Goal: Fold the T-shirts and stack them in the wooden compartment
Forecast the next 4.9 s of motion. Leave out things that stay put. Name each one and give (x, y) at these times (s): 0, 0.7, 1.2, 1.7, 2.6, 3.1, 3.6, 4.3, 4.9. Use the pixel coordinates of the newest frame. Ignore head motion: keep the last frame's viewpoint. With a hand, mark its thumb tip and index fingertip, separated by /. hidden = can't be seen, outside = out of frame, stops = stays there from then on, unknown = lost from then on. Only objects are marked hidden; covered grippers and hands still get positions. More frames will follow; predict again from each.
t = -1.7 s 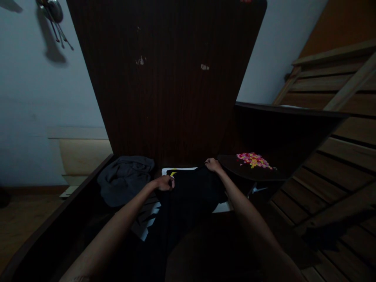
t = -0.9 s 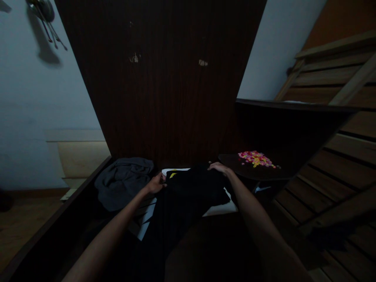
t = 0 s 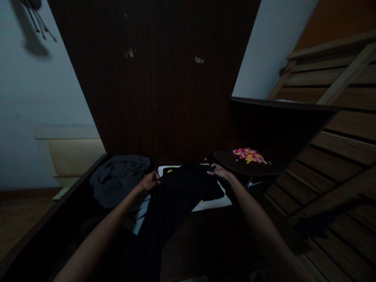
black T-shirt: (173, 204) (165, 208) (156, 212) (157, 215) (154, 215) (152, 214) (151, 210) (153, 206) (153, 207)
left hand: (159, 182)/(158, 179) (164, 208)/(157, 203) (134, 202)/(137, 198) (128, 230)/(133, 217) (100, 221)/(94, 222) (101, 225)/(94, 226) (88, 215)/(88, 208) (94, 211)/(86, 200) (86, 208)/(86, 207)
right hand: (205, 173)/(209, 169) (181, 175)/(181, 169) (176, 177)/(184, 167) unknown

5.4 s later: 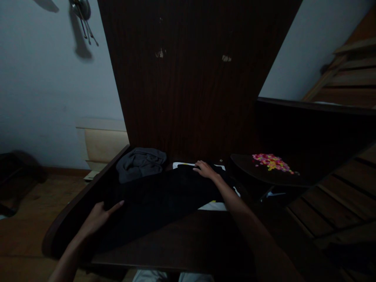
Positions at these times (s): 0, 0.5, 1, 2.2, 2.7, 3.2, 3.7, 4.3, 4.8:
left hand: (125, 201)/(117, 210) (121, 205)/(120, 208) (117, 223)/(117, 225) (120, 195)/(116, 190) (120, 188)/(118, 188) (115, 178)/(113, 177) (113, 175)/(111, 173) (126, 191)/(119, 193) (121, 182)/(118, 178)
right hand: (194, 169)/(194, 169) (194, 168)/(196, 167) (194, 168)/(200, 166) (180, 170)/(179, 169) (181, 171)/(180, 169) (182, 167)/(183, 166) (177, 183)/(180, 171) (177, 176)/(183, 166) (159, 188)/(164, 176)

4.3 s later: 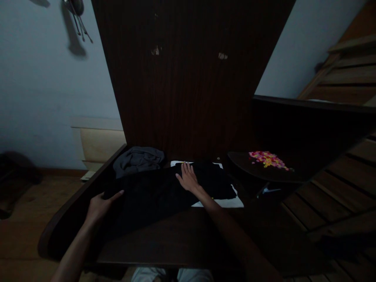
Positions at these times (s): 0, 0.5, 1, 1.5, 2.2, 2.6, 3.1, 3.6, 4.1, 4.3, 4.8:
black T-shirt: (163, 196) (163, 197) (180, 188) (196, 185) (198, 180) (199, 182) (199, 182) (198, 182) (200, 181) (200, 182) (198, 175)
left hand: (124, 190)/(117, 193) (119, 181)/(116, 177) (163, 162)/(157, 147) unknown
right hand: (176, 175)/(181, 165) (157, 187)/(162, 175) (179, 165)/(166, 168) (205, 173)/(204, 166) (213, 172)/(213, 162) (218, 174)/(217, 161) (213, 173)/(213, 168) (211, 172)/(211, 167) (208, 169)/(211, 166) (209, 168)/(211, 166) (214, 162)/(213, 161)

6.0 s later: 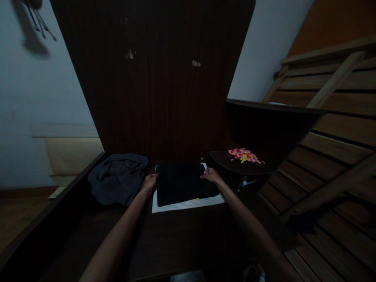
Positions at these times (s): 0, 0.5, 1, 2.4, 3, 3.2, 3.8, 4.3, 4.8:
left hand: (160, 174)/(160, 177) (161, 173)/(160, 177) (162, 173)/(160, 177) (171, 186)/(167, 175) (170, 179)/(164, 173) (169, 183)/(163, 173) (162, 178)/(159, 168) (184, 184)/(178, 173) (180, 179)/(176, 169)
right hand: (201, 178)/(204, 176) (201, 179)/(205, 176) (206, 180)/(209, 174) (198, 176)/(199, 172) (202, 172)/(202, 170) (202, 174)/(201, 171) (207, 172)/(207, 166) (194, 173)/(199, 167) (187, 180)/(190, 171)

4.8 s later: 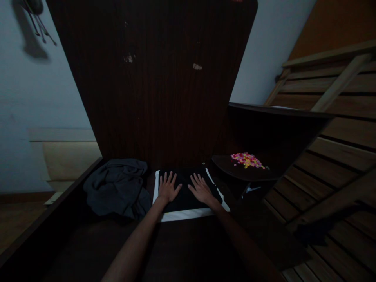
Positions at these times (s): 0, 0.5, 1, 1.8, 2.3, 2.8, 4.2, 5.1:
grey T-shirt: (117, 187) (117, 187) (117, 187) (117, 187) (117, 187) (118, 188) (144, 183) (167, 189)
left hand: (181, 185)/(176, 174) (182, 193)/(180, 182) unknown

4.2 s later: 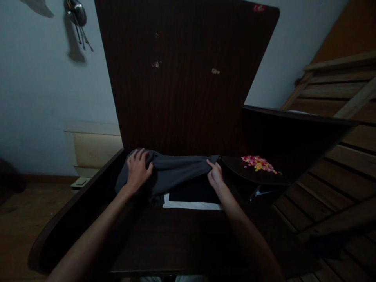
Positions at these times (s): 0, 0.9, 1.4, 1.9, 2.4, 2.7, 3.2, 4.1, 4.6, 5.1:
grey T-shirt: (162, 172) (182, 179) (185, 179) (187, 178) (184, 170) (190, 169) (184, 177) (189, 175) (192, 174) (195, 173)
left hand: (151, 163)/(149, 154) (186, 171)/(188, 169) (174, 186)/(174, 176) (173, 160)/(174, 163) (156, 136)/(154, 138) (153, 140)/(151, 144) (165, 148)/(166, 150) (193, 177)/(187, 174) (181, 174)/(181, 165) (157, 160)/(153, 159)
right hand: (206, 161)/(207, 160) (187, 180)/(190, 176) (204, 176)/(205, 175) (196, 188)/(195, 173) (212, 169)/(208, 167) (214, 158)/(212, 157) (187, 179)/(181, 173) (181, 143)/(183, 150) (188, 132)/(194, 143) (205, 147)/(212, 155)

